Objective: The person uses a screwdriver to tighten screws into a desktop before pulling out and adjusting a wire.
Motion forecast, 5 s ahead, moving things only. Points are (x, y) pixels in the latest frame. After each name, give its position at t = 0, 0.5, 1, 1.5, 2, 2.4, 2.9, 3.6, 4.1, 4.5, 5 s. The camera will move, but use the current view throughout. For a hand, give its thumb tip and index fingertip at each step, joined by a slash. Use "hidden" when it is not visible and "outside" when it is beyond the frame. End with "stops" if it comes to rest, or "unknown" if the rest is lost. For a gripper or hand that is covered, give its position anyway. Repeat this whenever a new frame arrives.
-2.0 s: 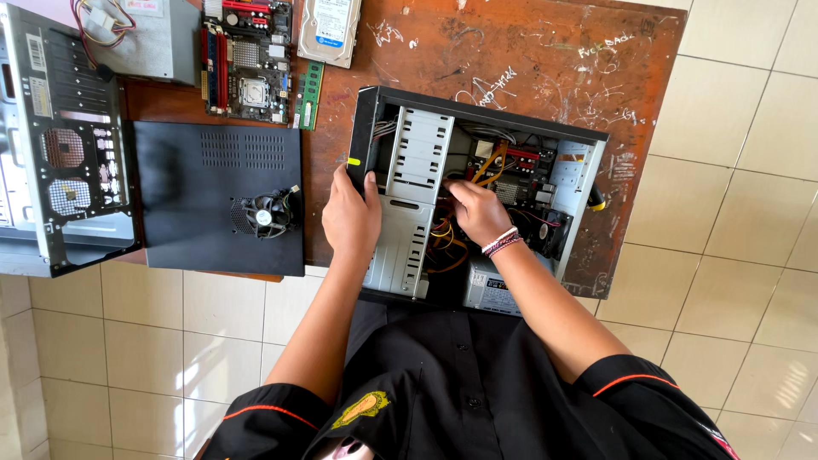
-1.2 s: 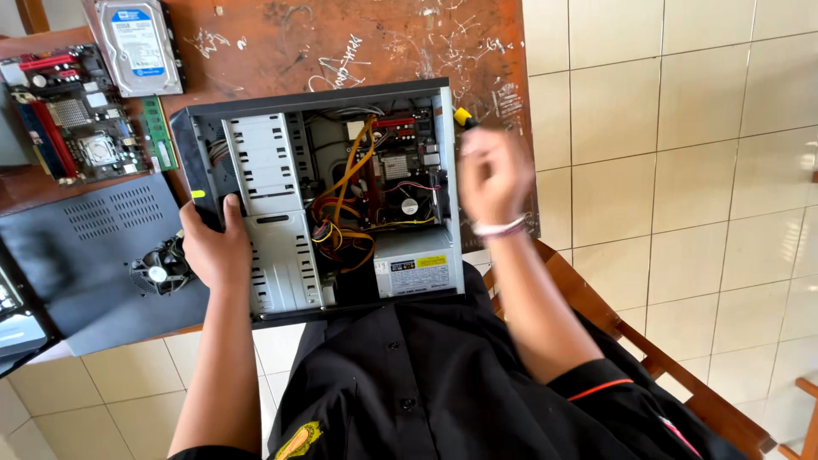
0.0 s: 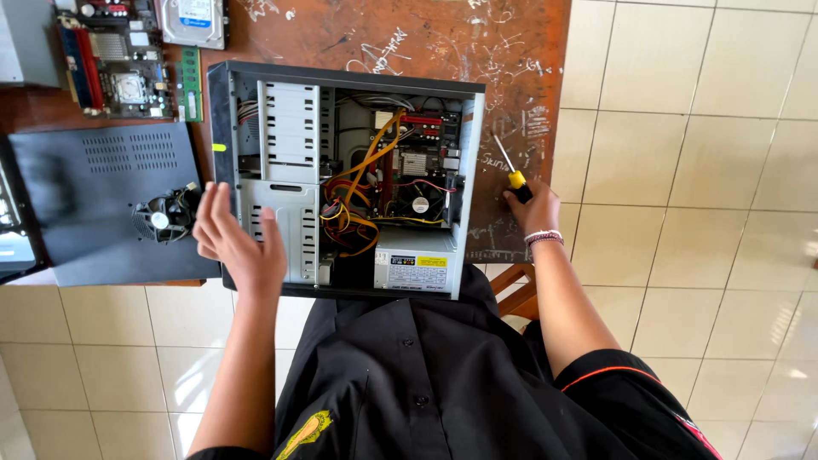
yellow and black screwdriver: (516, 180) (556, 182) (413, 232) (336, 232) (285, 291) (273, 295) (333, 245) (350, 207) (319, 185) (313, 182) (284, 170)
open black desktop case with wiring: (343, 185) (343, 185) (343, 185) (343, 185) (343, 185) (343, 185) (343, 185) (359, 188) (342, 186) (339, 185) (326, 195)
small metal screw: hidden hidden (354, 263) (267, 251) (148, 248) (131, 251) (250, 197) (290, 180) (255, 167) (254, 167) hidden
left hand: (262, 208)/(225, 183) (366, 253)/(372, 240) (352, 275)/(351, 271) (255, 252)/(263, 248) (131, 261)/(150, 257) (104, 262)/(132, 257) (230, 195)/(239, 200) (260, 173)/(254, 156) (250, 170)/(248, 159) (260, 168)/(255, 158) (264, 173)/(254, 136)
right hand: (507, 196)/(517, 191) (522, 185)/(525, 186) (374, 257)/(384, 276) (322, 254)/(316, 248) (289, 317)/(277, 265) (274, 313)/(264, 267) (334, 256)/(331, 242) (355, 224)/(357, 203) (322, 198)/(326, 182) (314, 193)/(321, 181) (294, 182)/(296, 170)

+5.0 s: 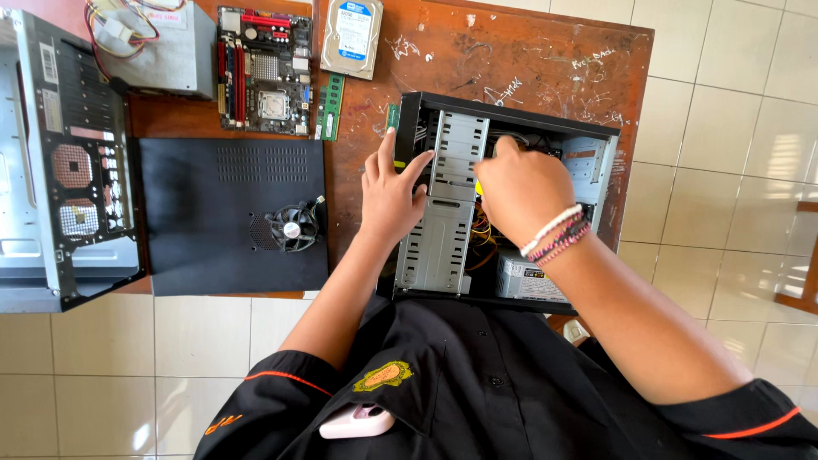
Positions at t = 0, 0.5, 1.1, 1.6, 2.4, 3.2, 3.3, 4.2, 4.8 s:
yellow and black screwdriver: (479, 187) (464, 160) (481, 165) (473, 155) (498, 151) (466, 160) (474, 162) (491, 156) (476, 145)
left hand: (420, 189)/(427, 157) (444, 180)/(452, 171) (464, 185)/(478, 160) (462, 177)/(470, 156) (485, 178)/(477, 137) (456, 184)/(464, 159) (453, 185)/(468, 162) (479, 180)/(482, 148) (459, 173)/(461, 146)
right hand: (493, 197)/(495, 186) (486, 172)/(470, 145) (483, 178)/(485, 161) (498, 164)/(470, 150) (490, 167)/(493, 142) (453, 179)/(502, 168) (468, 180)/(481, 154) (472, 167)/(520, 168) (471, 168)/(494, 151)

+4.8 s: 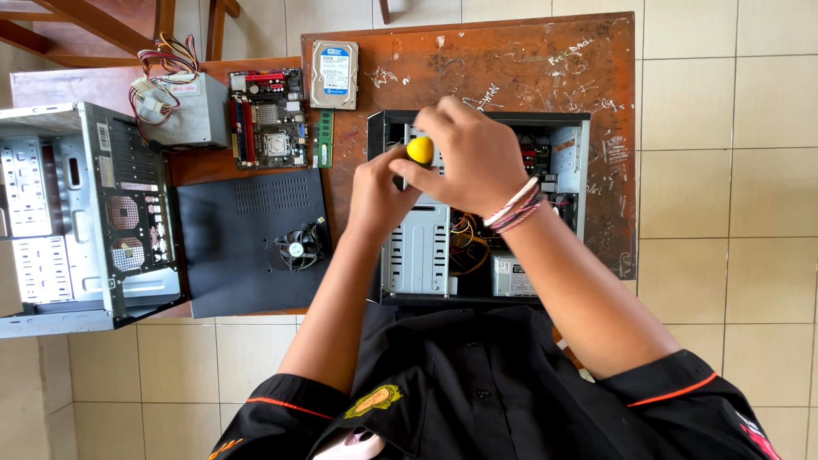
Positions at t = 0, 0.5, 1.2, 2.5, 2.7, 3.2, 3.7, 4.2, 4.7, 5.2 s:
yellow and black screwdriver: (421, 151) (418, 157) (417, 156) (425, 154) (430, 154) (427, 171) (425, 190) (485, 221) (504, 248) (521, 232)
left hand: (422, 180)/(418, 155) (425, 179)/(418, 160) (418, 181)/(424, 154) (460, 185)/(455, 172) (460, 195)/(453, 186) (439, 183)/(425, 185) (463, 191)/(456, 195) (448, 206)/(459, 209) (462, 231)/(481, 231) (463, 218)/(487, 214)
right hand: (404, 169)/(425, 152) (396, 157)/(439, 169) (410, 177)/(416, 150) (413, 158)/(445, 169) (409, 164)/(446, 154) (425, 152)/(430, 146) (604, 149)/(597, 135) (580, 231)/(586, 216) (560, 206)/(566, 203) (600, 220)/(611, 214)

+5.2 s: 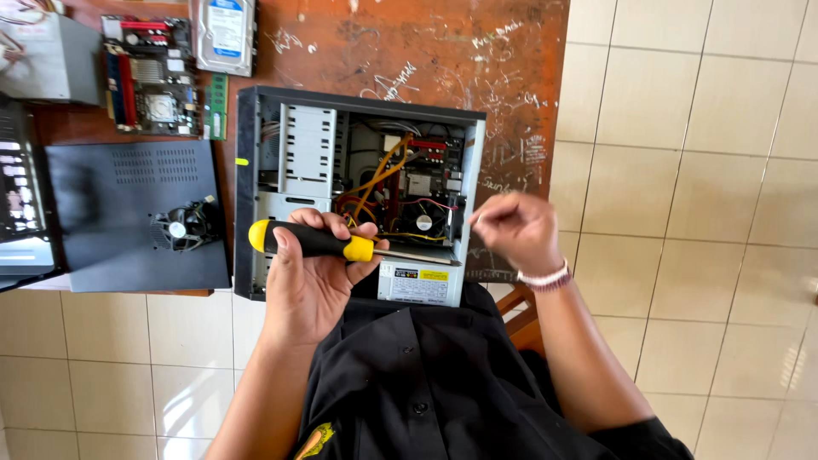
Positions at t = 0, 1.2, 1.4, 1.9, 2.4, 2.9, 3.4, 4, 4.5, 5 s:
yellow and black screwdriver: (351, 248) (226, 259) (207, 256) (193, 213) (211, 200) (183, 192) (208, 180) (144, 161) (217, 192) (234, 191)
small metal screw: (473, 222) (377, 253) (337, 252) (253, 197) (258, 185) (227, 173) (250, 164) (199, 144) (290, 226) (294, 240)
left hand: (274, 231)/(315, 225) (122, 258)/(180, 239) (105, 256)/(161, 238) (166, 208)/(178, 204) (216, 190)/(209, 187) (188, 184)/(180, 179) (214, 174)/(213, 169) (118, 162)/(130, 155) (151, 164)/(196, 171) (185, 151)/(223, 174)
right hand: (476, 230)/(486, 225) (376, 265)/(391, 257) (357, 266)/(364, 228) (344, 197)/(345, 169) (347, 192)/(347, 178) (310, 211)/(352, 179) (316, 213)/(348, 177) (312, 215)/(350, 175) (375, 143)/(351, 161) (360, 138)/(352, 141)

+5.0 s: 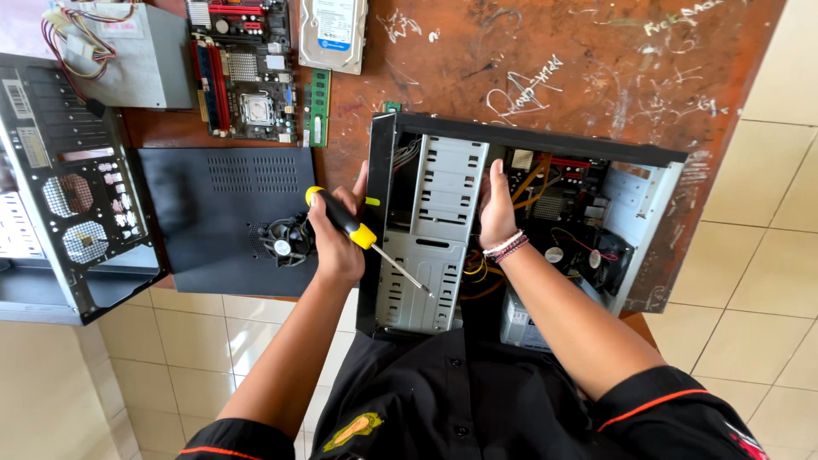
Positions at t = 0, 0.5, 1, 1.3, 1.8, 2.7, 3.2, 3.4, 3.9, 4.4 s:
yellow and black screwdriver: (363, 236) (360, 233) (351, 231) (379, 250) (397, 255) (403, 254) (399, 252) (400, 251) (398, 252) (358, 250)
small metal screw: (432, 295) (432, 289) (439, 241) (452, 242) (461, 244) (466, 244) (459, 229) (458, 229) (458, 227) (457, 239)
left hand: (312, 192)/(350, 214) (309, 191)/(344, 215) (280, 225)/(320, 223) (343, 256)/(356, 238) (379, 262)/(378, 241) (377, 264)/(378, 238) (371, 258)/(375, 237) (373, 259)/(378, 235) (367, 261)/(375, 238) (287, 260)/(320, 243)
right hand: (492, 160)/(471, 151) (485, 165)/(479, 151) (489, 178)/(480, 185) (470, 236)/(473, 203) (469, 243)/(470, 210) (470, 244)/(470, 211) (466, 236)/(458, 213) (461, 229)/(455, 214) (460, 219)/(458, 215) (457, 236)/(459, 226)

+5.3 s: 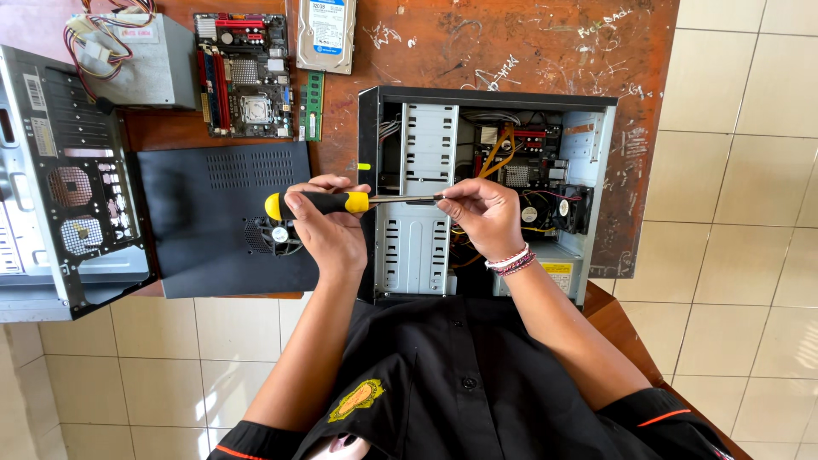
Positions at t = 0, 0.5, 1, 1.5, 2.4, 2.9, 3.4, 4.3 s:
yellow and black screwdriver: (350, 202) (369, 201) (389, 194) (395, 191) (445, 198) (485, 170) (466, 167) (400, 165)
small metal screw: (438, 197) (443, 189) (453, 182) (458, 181) hidden hidden hidden hidden
left hand: (286, 203)/(319, 195) (322, 201)/(341, 196) (354, 196)/(363, 188) (362, 192)/(369, 184) (478, 200)/(451, 184) (486, 181)/(472, 156) (453, 187)/(450, 174) (430, 189)/(429, 179)
right hand: (439, 200)/(444, 192) (452, 202)/(464, 174) (449, 207)/(457, 178) (449, 209)/(458, 178) (457, 208)/(464, 174) (491, 184)/(469, 152) (447, 181)/(483, 160) (418, 183)/(410, 165)

